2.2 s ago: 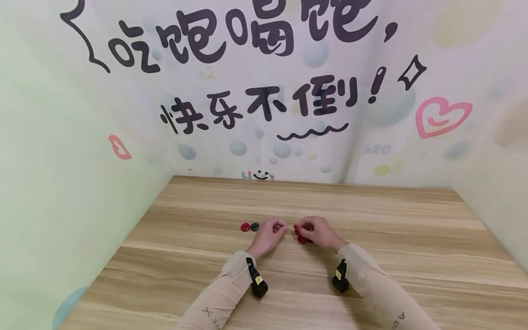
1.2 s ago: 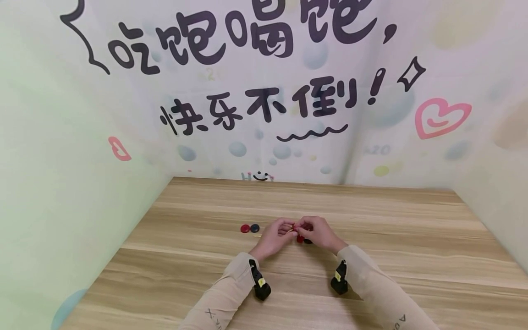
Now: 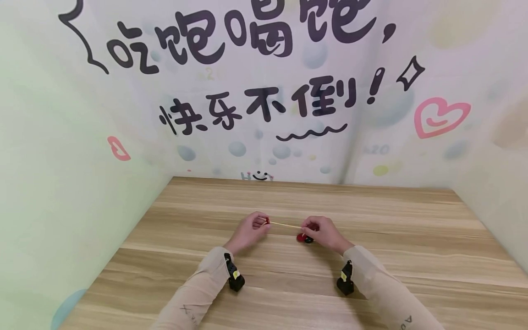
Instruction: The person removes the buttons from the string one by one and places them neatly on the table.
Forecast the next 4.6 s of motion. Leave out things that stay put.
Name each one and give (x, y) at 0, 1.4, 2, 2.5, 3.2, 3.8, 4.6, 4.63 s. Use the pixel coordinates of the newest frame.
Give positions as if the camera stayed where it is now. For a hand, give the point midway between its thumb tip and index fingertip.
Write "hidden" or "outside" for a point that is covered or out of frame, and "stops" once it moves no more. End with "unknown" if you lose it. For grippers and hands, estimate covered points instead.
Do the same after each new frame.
red button: (266, 221) (238, 221) (235, 226) stops
yellow string: (285, 225) (282, 233) (281, 232) (282, 233) (282, 233) (280, 234) (293, 231) (293, 231)
left hand: (268, 222) (239, 222) (236, 228) (236, 228) (235, 226) (256, 222) (292, 228) (293, 228)

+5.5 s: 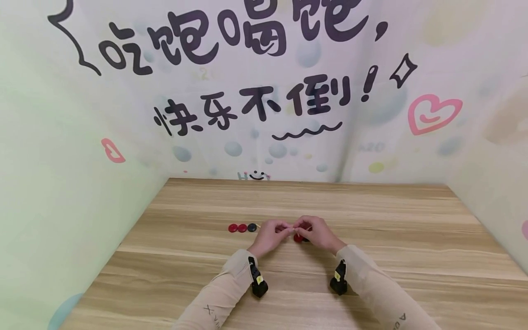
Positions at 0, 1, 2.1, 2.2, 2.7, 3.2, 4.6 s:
right hand: (294, 229) (297, 239) (299, 241) (300, 242) (301, 242) (299, 235) (299, 230)

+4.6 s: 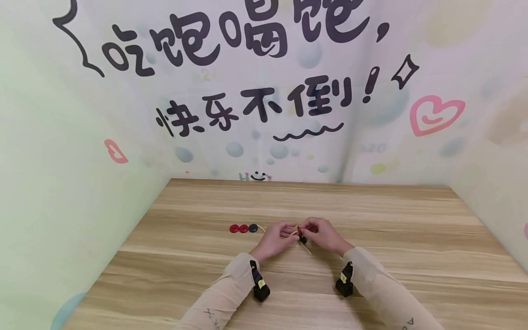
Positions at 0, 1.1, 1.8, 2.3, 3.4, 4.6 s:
red button: (299, 230) (285, 227) (270, 222) (256, 222) (232, 221) (224, 227)
dark navy button: (303, 239) (303, 239) (311, 239) (314, 239) stops
left hand: (296, 230) (288, 228) (272, 223) (259, 223) (234, 222) (226, 227)
right hand: (299, 231) (301, 232) (308, 231) (312, 231) stops

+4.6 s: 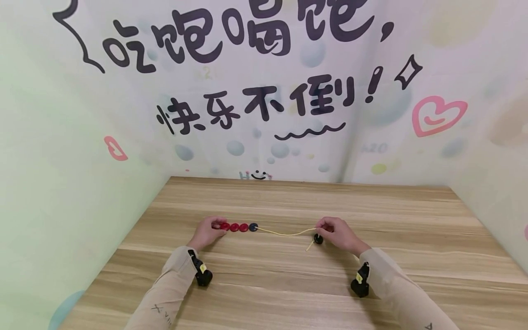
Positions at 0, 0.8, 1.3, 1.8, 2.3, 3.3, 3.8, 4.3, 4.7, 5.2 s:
dark navy button: (318, 238) (310, 236) (307, 240) (304, 243) (302, 241) (295, 241) (296, 236) (295, 234) stops
left hand: (226, 226) (245, 220) (273, 222) (294, 225) (298, 233) (292, 233) (293, 228) stops
right hand: (315, 230) (309, 229) (303, 230) (297, 233) (296, 232) (298, 238) (298, 242) (295, 239) (290, 235) (291, 233)

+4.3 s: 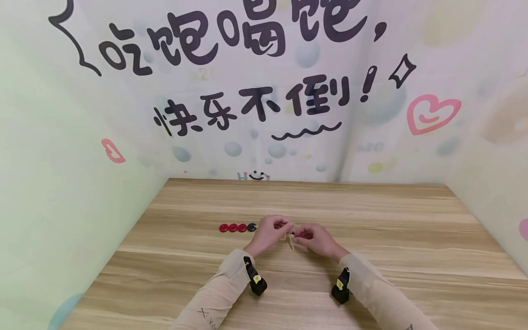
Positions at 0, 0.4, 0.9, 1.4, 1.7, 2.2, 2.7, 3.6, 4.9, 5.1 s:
dark navy button: (293, 234) (291, 234) (290, 234) (293, 232) (297, 229) (298, 226) (292, 227) (282, 225) (250, 224) (248, 225)
yellow string: (290, 239) (286, 236) (286, 230) (288, 225) (287, 225) (286, 228) (284, 233) (292, 227) (294, 228) (296, 229)
left hand: (292, 225) (292, 223) (292, 223) (286, 222) (282, 224) (281, 230) (292, 228) (283, 226) (253, 227) (251, 228)
right hand: (293, 238) (288, 235) (289, 233) (294, 232) (296, 232) (298, 227) (293, 228) (302, 229) (330, 231) (333, 233)

